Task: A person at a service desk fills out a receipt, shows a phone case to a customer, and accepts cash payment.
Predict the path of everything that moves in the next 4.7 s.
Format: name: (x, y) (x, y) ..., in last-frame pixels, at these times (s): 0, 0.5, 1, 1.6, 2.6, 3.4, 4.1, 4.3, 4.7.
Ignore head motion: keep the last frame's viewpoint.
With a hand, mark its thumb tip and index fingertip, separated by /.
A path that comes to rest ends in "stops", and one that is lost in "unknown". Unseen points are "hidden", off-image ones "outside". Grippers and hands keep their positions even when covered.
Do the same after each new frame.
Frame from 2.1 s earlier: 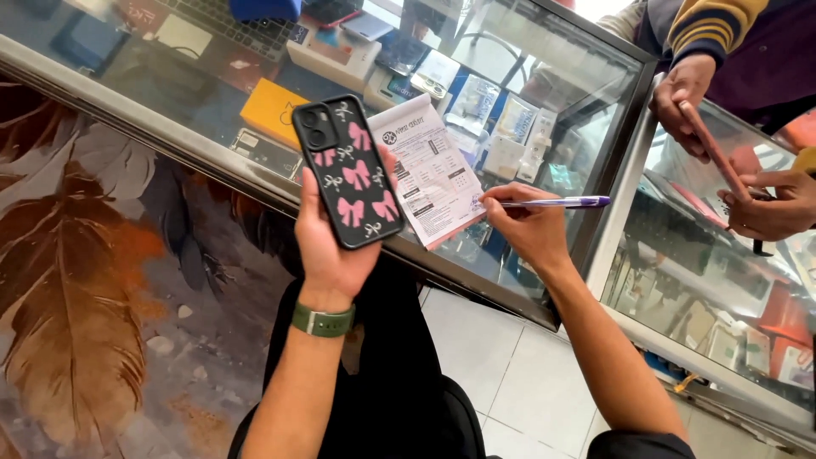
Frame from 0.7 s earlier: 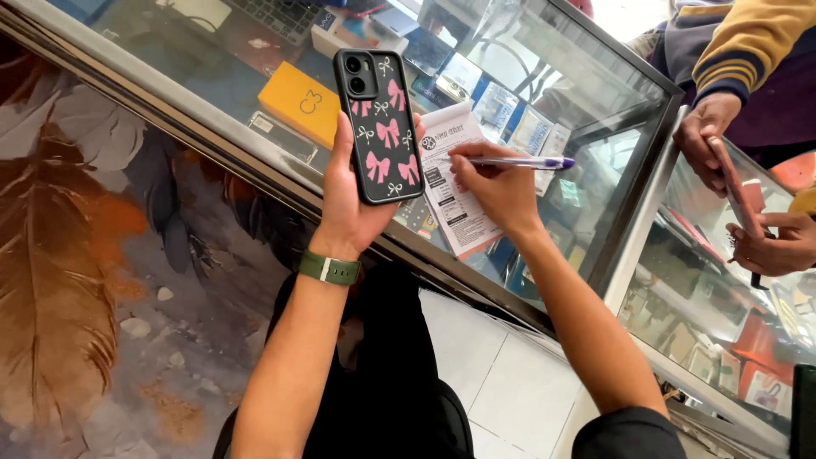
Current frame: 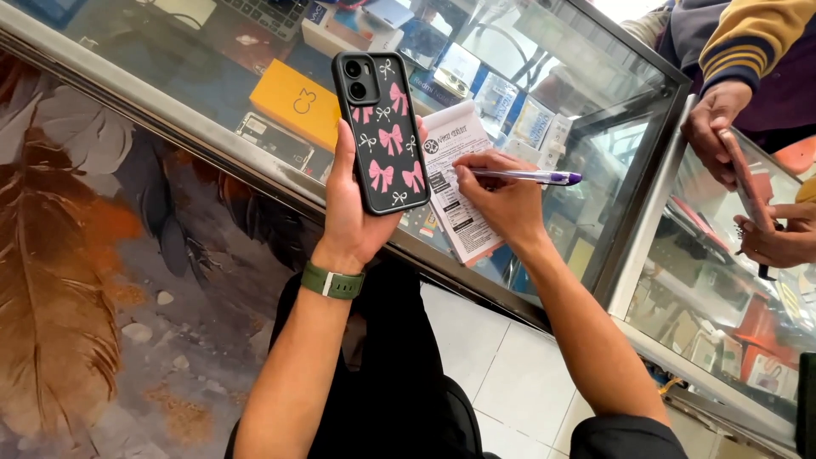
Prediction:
phone in black case with pink bows: (381, 133) (381, 133) (379, 132) (378, 130) (385, 136) (391, 139) (446, 162) stops
left hand: (340, 120)/(387, 102) (340, 120)/(388, 102) (338, 117)/(383, 101) (340, 119)/(386, 103) (349, 123)/(392, 106) (356, 122)/(406, 112) (463, 156)/(424, 135) (467, 116)/(426, 108) outside
right hand: (456, 169)/(456, 165) (455, 168)/(455, 164) (460, 166)/(460, 162) (466, 166)/(465, 161) (473, 165)/(471, 157) (498, 148)/(490, 158) outside outside outside

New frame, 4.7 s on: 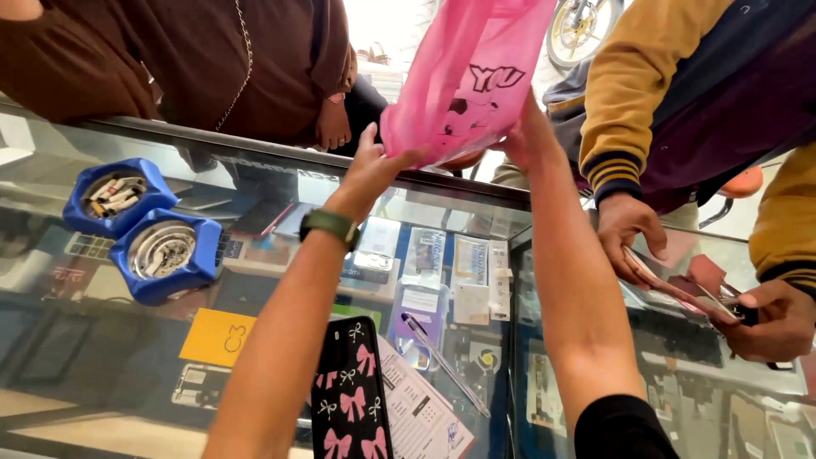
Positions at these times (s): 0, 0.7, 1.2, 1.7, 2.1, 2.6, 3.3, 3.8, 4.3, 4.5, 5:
phone in black case with pink bows: (349, 395) (349, 395) (349, 395) (349, 395) (349, 395) (349, 395) (349, 395) (349, 395) (328, 375) (273, 418) (229, 426)
purple ballpoint pen: (445, 365) (445, 365) (445, 365) (445, 365) (445, 365) (445, 365) (445, 365) (445, 365) (418, 362) (446, 359) (476, 362)
pink plastic bag with cow print: (462, 87) (531, 84) (586, 442) hidden hidden hidden hidden hidden hidden hidden hidden
left hand: (433, 152)/(374, 123) (498, 185)/(432, 82) outside/(423, 392) unknown
right hand: (546, 65)/(510, 73) (579, 75)/(500, 105) (699, 236)/(565, 245) unknown

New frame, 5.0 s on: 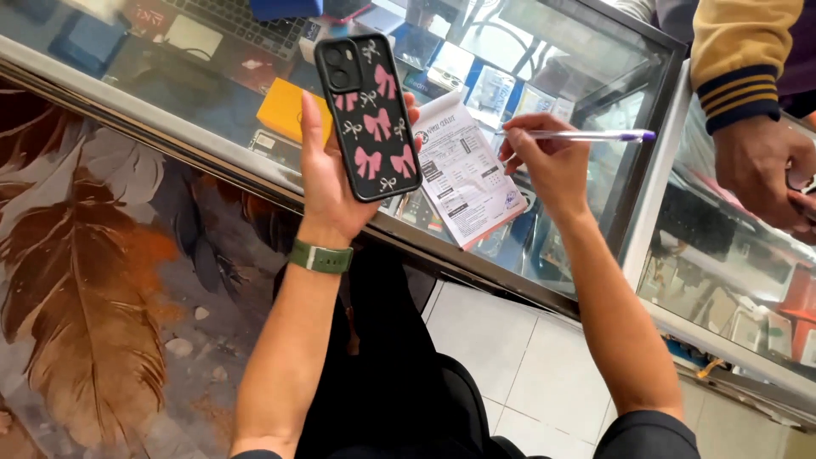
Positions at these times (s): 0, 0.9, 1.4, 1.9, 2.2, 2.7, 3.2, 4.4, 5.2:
phone in black case with pink bows: (369, 117) (351, 105) (351, 107) (350, 115) (353, 114) stops
purple ballpoint pen: (580, 134) (508, 156) (525, 152) (564, 153) (529, 167) (512, 182) (505, 189) (510, 175) (499, 185)
right hand: (510, 132)/(505, 128) (445, 158)/(447, 154) (463, 157)/(462, 151) (491, 137)/(486, 133) (465, 166)/(461, 160) (452, 181)/(448, 176) (447, 185)/(442, 182) (457, 166)/(452, 162) (443, 181)/(440, 177)

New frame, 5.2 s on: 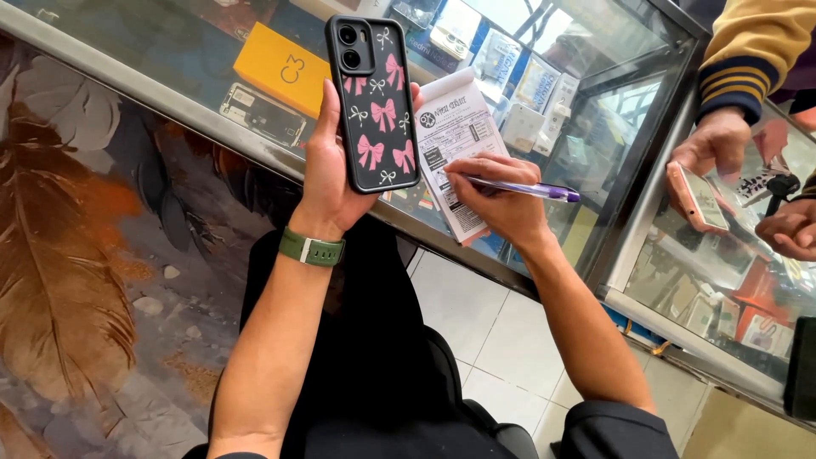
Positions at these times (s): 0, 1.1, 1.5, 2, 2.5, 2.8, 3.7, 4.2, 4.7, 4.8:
purple ballpoint pen: (513, 186) (529, 173) (527, 173) (528, 174) (524, 174) (529, 172) (533, 173) (534, 169) (525, 176) (544, 171)
right hand: (452, 175)/(450, 171) (470, 158)/(465, 151) (469, 157)/(464, 151) (470, 158)/(465, 153) (469, 158)/(464, 151) (472, 156)/(469, 149) (477, 156)/(473, 150) (479, 153)/(474, 151) (469, 158)/(465, 151) (483, 148)/(480, 142)

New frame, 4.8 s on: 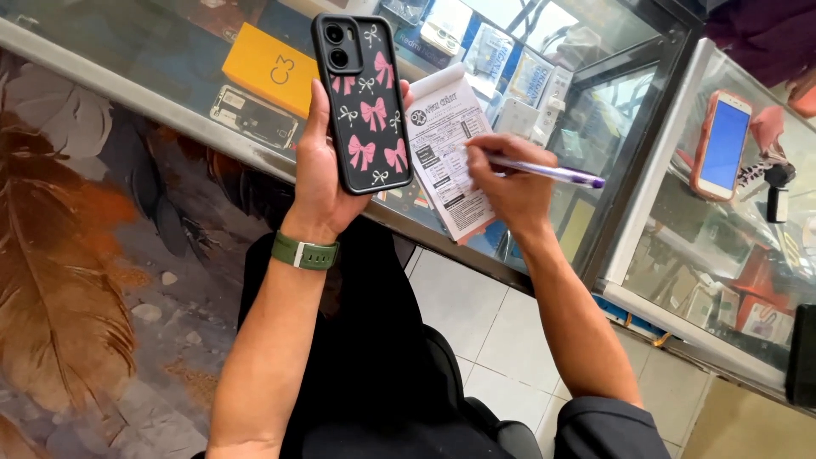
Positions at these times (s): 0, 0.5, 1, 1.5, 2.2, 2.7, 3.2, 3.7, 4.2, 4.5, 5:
purple ballpoint pen: (535, 168) (535, 161) (533, 160) (533, 160) (533, 163) (538, 157) (538, 160) (541, 160) (540, 189) (536, 194) (535, 198)
right hand: (473, 147)/(470, 141) (477, 148)/(470, 141) (475, 147)/(470, 141) (475, 147)/(470, 141) (480, 147)/(472, 140) (482, 146)/(475, 140) (483, 144)/(476, 141) (488, 142)/(483, 139) (481, 181)/(474, 175) stops

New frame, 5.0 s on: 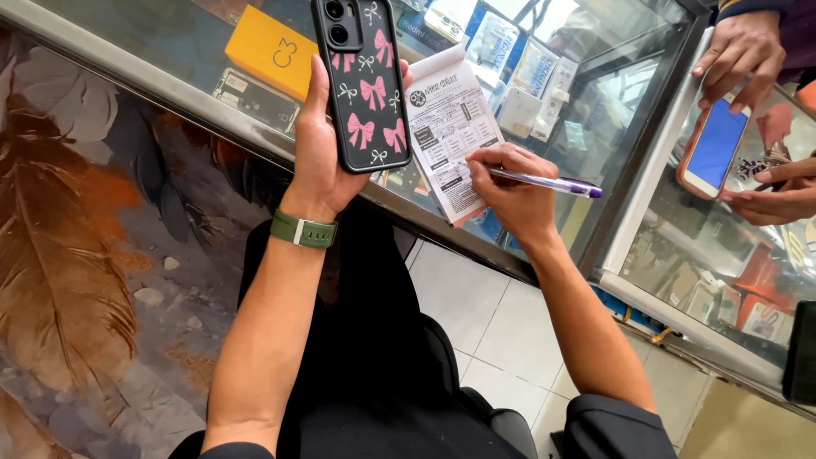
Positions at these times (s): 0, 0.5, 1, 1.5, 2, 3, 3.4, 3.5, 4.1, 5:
phone in black case with pink bows: (362, 82) (363, 83) (361, 81) (363, 81) (362, 81) (367, 81) (370, 88) (371, 86) (377, 96) (333, 51)
purple ballpoint pen: (534, 180) (538, 185) (535, 181) (543, 176) (546, 171) (620, 169) (620, 159) (619, 156) (611, 156) (574, 198)
left hand: (312, 61)/(382, 45) (314, 61)/(382, 45) (315, 60)/(385, 46) (314, 60)/(387, 47) (316, 61)/(383, 44) (318, 49)/(382, 40) (322, 52)/(386, 44) (321, 51)/(386, 44) (326, 62)/(405, 57) (272, 21)/(343, 2)
right hand: (475, 163)/(468, 158) (477, 164)/(472, 159) (482, 163)/(475, 158) (486, 160)/(478, 156) (489, 157)/(480, 154) (575, 123)/(565, 122) (580, 113)/(567, 111) (578, 113)/(565, 111) (576, 121)/(559, 117) (546, 132)/(542, 124)

